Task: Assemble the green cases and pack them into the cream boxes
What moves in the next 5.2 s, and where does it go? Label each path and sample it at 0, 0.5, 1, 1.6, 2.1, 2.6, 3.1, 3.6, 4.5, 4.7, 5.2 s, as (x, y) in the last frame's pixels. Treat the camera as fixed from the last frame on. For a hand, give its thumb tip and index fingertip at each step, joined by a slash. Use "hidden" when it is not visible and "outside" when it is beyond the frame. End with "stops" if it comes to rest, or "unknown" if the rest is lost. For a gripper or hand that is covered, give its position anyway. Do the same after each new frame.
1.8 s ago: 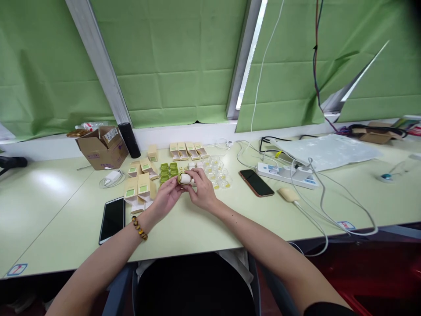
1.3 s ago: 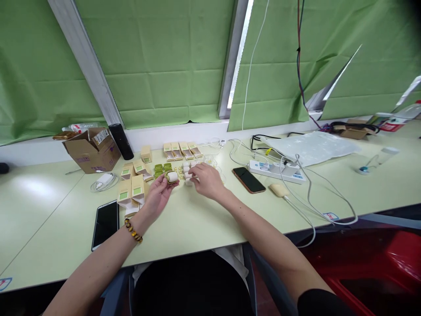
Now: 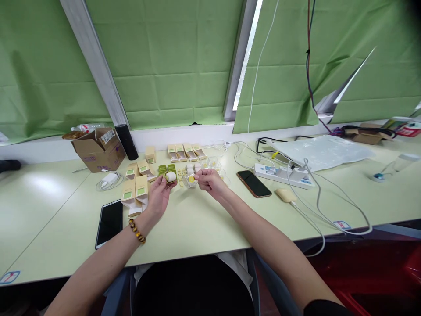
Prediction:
green case shell: (170, 182) (171, 182) (171, 182) (171, 181) (169, 175) (173, 177) (177, 179) (178, 178) (180, 183) (179, 185) (180, 187)
clear plastic case cover: (190, 181) (186, 174) (192, 187) (194, 173) (189, 177) (184, 180) (181, 184) (181, 184) (181, 187) (180, 190) (181, 192)
left hand: (167, 177)/(167, 176) (167, 177)/(168, 176) (167, 177)/(168, 176) (167, 177)/(168, 174) (167, 177)/(163, 169) (174, 182)/(170, 170) (176, 184)/(172, 172) (177, 185)/(172, 172) (164, 176)/(172, 176) (172, 181)/(170, 177) (182, 192)/(180, 182)
right hand: (194, 177)/(199, 179) (196, 179)/(193, 178) (195, 181)/(194, 185) (197, 171)/(197, 169) (188, 181)/(193, 178) (184, 191)/(186, 173) (183, 192)/(184, 175) (182, 192)/(183, 174) (183, 191)/(182, 177) (184, 194)/(181, 181) (183, 196)/(183, 189)

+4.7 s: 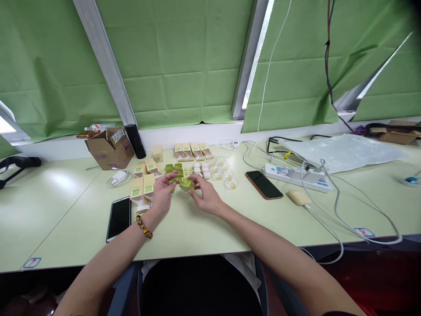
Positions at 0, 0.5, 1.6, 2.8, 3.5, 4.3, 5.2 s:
green case shell: (186, 183) (187, 186) (190, 194) stops
clear plastic case cover: (187, 189) (187, 191) (190, 200) stops
cream box with green label: (178, 149) (178, 149) (178, 149) (179, 149) (175, 133) (198, 159) (186, 171)
left hand: (179, 180)/(176, 176) (189, 191)/(186, 181) (188, 191)/(188, 188) (181, 165)/(180, 158) (174, 153)/(170, 138) (185, 184)/(183, 174) (190, 187)/(171, 171)
right hand: (190, 193)/(187, 180) (190, 195)/(190, 188) (192, 190)/(192, 190) (208, 190)/(209, 193) (207, 181)/(206, 181) (196, 168)/(195, 159) (196, 181)/(197, 167)

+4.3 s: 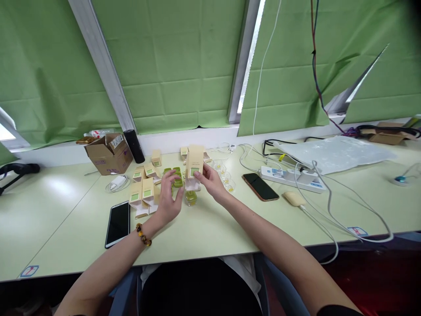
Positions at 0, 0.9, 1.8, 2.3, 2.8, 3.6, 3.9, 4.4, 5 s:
cream box with green label: (195, 163) (184, 174) (176, 184) (182, 188) (186, 188) (173, 175) (179, 178) stops
left hand: (183, 188)/(182, 178) (188, 191)/(169, 176) (182, 191)/(172, 179) (182, 195)/(178, 197) (183, 196)/(183, 194) (177, 190)/(172, 174) (175, 183)/(166, 169) (177, 187)/(175, 172) (182, 187)/(178, 173)
right hand: (193, 172)/(192, 163) (194, 184)/(195, 170) (189, 190)/(195, 170) (192, 191)/(195, 172) (190, 193)/(193, 173) (189, 194)/(190, 174) (191, 190)/(187, 173) (190, 186)/(183, 175) (192, 185)/(184, 175)

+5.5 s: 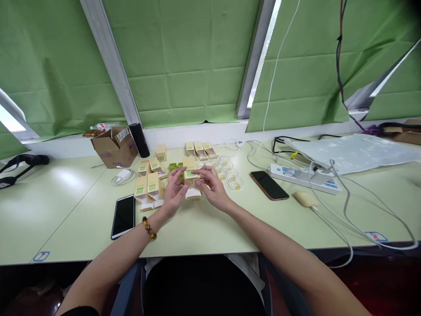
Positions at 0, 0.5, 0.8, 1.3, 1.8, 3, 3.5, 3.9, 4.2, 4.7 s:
green case shell: (197, 194) (197, 194) (197, 194) (197, 194) (197, 194) (197, 194) (203, 188) stops
clear plastic case cover: (196, 199) (196, 199) (196, 199) (196, 199) (196, 199) (196, 199) (204, 193) stops
cream box with green label: (191, 173) (191, 170) (189, 170) (189, 170) (190, 169) (178, 166) (185, 177) (193, 191) stops
right hand: (197, 180)/(192, 173) (196, 182)/(191, 173) (196, 185)/(190, 175) (193, 188)/(189, 176) (195, 184)/(191, 175) (196, 186)/(193, 168) (206, 196)/(199, 183) (211, 194)/(202, 182) stops

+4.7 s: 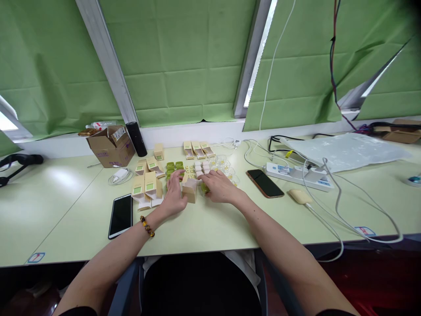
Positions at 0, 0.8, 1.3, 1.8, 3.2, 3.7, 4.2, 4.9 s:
green case shell: (204, 187) (202, 170) (192, 177) (194, 180) (193, 189) (193, 189) hidden hidden
clear plastic case cover: (204, 192) (199, 173) (190, 181) (193, 185) hidden hidden hidden hidden
left hand: (185, 195)/(185, 173) (189, 189)/(186, 176) (188, 188)/(191, 180) (186, 189)/(187, 171) (185, 182)/(189, 174) (190, 186)/(183, 175) (188, 188)/(190, 184) (187, 188)/(189, 185)
right hand: (208, 193)/(200, 180) (200, 176)/(200, 162) (191, 184)/(194, 172) (193, 188)/(193, 180) unknown

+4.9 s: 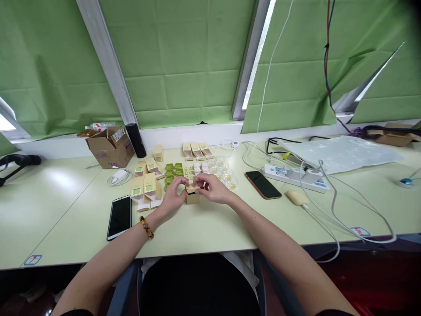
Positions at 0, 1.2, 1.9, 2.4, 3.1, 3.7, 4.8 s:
cream box with green label: (192, 195) (192, 194) (190, 194) (189, 195) (189, 195) (189, 197) (165, 151)
left hand: (186, 189)/(188, 186) (186, 187)/(188, 195) (180, 183)/(183, 186) (180, 185)/(181, 185) (178, 193)/(185, 184) (191, 201)/(193, 189) (173, 157)/(173, 150)
right hand: (197, 191)/(195, 188) (197, 190)/(202, 195) (202, 199)/(207, 192) (202, 191)/(205, 192) (200, 184)/(195, 187) (203, 198)/(204, 198) (199, 201)/(203, 199)

